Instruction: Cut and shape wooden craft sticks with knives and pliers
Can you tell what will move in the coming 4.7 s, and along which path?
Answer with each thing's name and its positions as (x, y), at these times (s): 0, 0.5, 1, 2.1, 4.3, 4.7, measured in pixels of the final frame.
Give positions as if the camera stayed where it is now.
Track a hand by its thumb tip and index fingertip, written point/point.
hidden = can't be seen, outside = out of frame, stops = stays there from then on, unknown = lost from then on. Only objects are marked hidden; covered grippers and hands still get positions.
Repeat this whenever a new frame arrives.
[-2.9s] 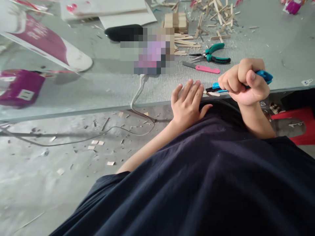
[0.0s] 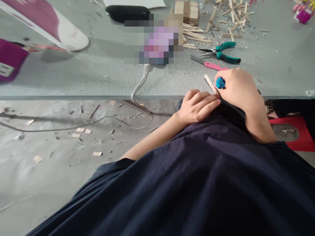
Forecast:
blue utility knife: (220, 83) (233, 81) (276, 79) (249, 90) (248, 87) (249, 91)
wooden craft stick: (211, 85) (216, 100) (212, 94) (213, 94) (220, 99) (213, 92)
left hand: (211, 106)/(217, 103) (213, 103)/(216, 93) (219, 110)/(209, 84) (220, 104)/(207, 83) (249, 60)/(239, 90) (215, 106)/(209, 83)
right hand: (218, 90)/(220, 90) (221, 82)/(222, 84) outside/(276, 83) outside/(259, 94) (252, 74)/(247, 93) (264, 96)/(249, 98)

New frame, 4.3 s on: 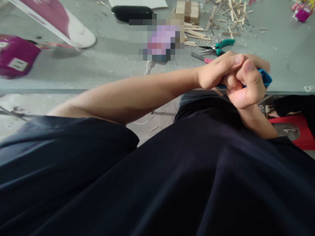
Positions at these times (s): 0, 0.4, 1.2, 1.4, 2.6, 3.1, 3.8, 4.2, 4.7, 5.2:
blue utility knife: (244, 80) (244, 82) (238, 97) (237, 99) (236, 96) (237, 96) (236, 96) (236, 96) (236, 96) (239, 94)
wooden craft stick: (217, 91) (212, 89) stops
left hand: (243, 52)/(237, 85) (214, 102)/(208, 80) (209, 92)/(206, 83) (210, 94)/(206, 83) (210, 95)/(204, 83) (212, 98)/(206, 83) (212, 98)/(206, 83) (211, 95)/(206, 84) (212, 95)/(206, 84) (213, 98)/(209, 85)
right hand: (244, 61)/(244, 86) (256, 83)/(245, 91) unknown

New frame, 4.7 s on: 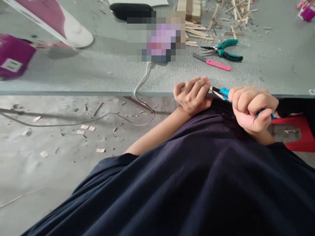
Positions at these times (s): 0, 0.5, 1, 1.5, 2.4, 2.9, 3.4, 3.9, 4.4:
blue utility knife: (241, 101) (244, 99) (247, 99) (246, 102) (246, 97) (231, 116) (241, 104) (242, 101) (280, 106)
left hand: (214, 96)/(208, 85) (215, 100)/(211, 85) (243, 71)/(243, 75) (279, 63)/(243, 91) (208, 106)/(207, 94) (209, 96)/(206, 87) (213, 99)/(208, 88) (216, 99)/(210, 89) (216, 100)/(210, 88)
right hand: (267, 113)/(253, 115) (264, 103)/(257, 110) (263, 106)/(256, 110) (262, 111)/(256, 112) (262, 102)/(257, 109) (254, 162)/(238, 135) (273, 130)/(251, 118) (273, 113)/(251, 111) (259, 118)/(264, 105)

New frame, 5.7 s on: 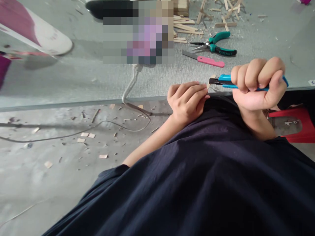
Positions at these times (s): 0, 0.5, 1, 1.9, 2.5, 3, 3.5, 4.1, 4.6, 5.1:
blue utility knife: (247, 82) (246, 84) (245, 84) (245, 85) (247, 85) (246, 85) (248, 88) (250, 85) (247, 88) hidden
wooden craft stick: (209, 84) (209, 84) (209, 85) (210, 85) (210, 84) (207, 91) (207, 91) (207, 91) (209, 88) (211, 87)
left hand: (207, 96)/(207, 91) (207, 96)/(208, 91) (206, 96)/(207, 92) (207, 95)/(207, 92) (209, 89)/(206, 89) (254, 48)/(244, 90) (254, 30)/(230, 92) (236, 71)/(229, 74) (210, 98)/(217, 83) (213, 100)/(217, 83)
right hand: (275, 72)/(255, 82) (286, 88)/(244, 88) (267, 81)/(243, 88) (275, 91)/(255, 95) (260, 75)/(253, 87) (261, 76)/(245, 86) (303, 63)/(250, 88) (276, 70)/(256, 92) (271, 82)/(252, 96) unknown

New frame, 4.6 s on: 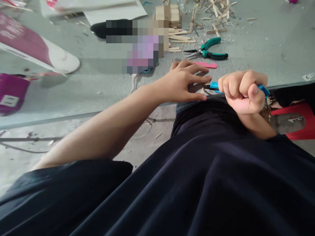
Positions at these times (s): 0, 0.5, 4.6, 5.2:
blue utility knife: (236, 88) hidden (260, 103) (264, 110)
wooden craft stick: (204, 90) (206, 90) (212, 89) (214, 93)
left hand: (207, 100)/(212, 85) (208, 102)/(212, 86) (223, 98)/(209, 108) (226, 105)/(211, 111)

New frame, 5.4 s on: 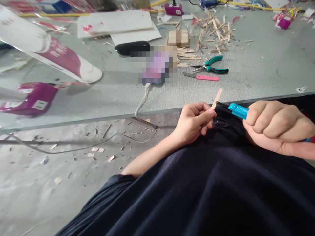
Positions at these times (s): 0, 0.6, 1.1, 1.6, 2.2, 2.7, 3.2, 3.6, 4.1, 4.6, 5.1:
blue utility knife: (259, 119) (265, 79) (260, 77) (260, 74) (260, 70) stops
wooden craft stick: (215, 103) (201, 95) (200, 96) (200, 99) (197, 77) (201, 98) (204, 100) (171, 19) (188, 29) (201, 36) (202, 39)
green-handled pliers: (208, 66) (208, 66) (208, 66) (208, 66) (210, 62) (225, 111) (219, 115) (212, 55) (221, 41) (224, 49) (224, 50)
left hand: (225, 113)/(212, 118) (209, 103)/(202, 111) (206, 105)/(202, 113) (205, 108)/(204, 116) (203, 82)/(198, 92) (203, 109)/(203, 114) (203, 106)/(203, 112) (195, 29)/(187, 46) unknown
right hand: outside/(277, 138) (298, 120)/(270, 84) (251, 85)/(253, 77) (216, 74)/(210, 58) (207, 68)/(210, 63) (224, 120)/(224, 110) (219, 122)/(217, 116) (221, 55)/(218, 77) (216, 47)/(216, 48) (214, 58)/(220, 58) (213, 56)/(220, 58)

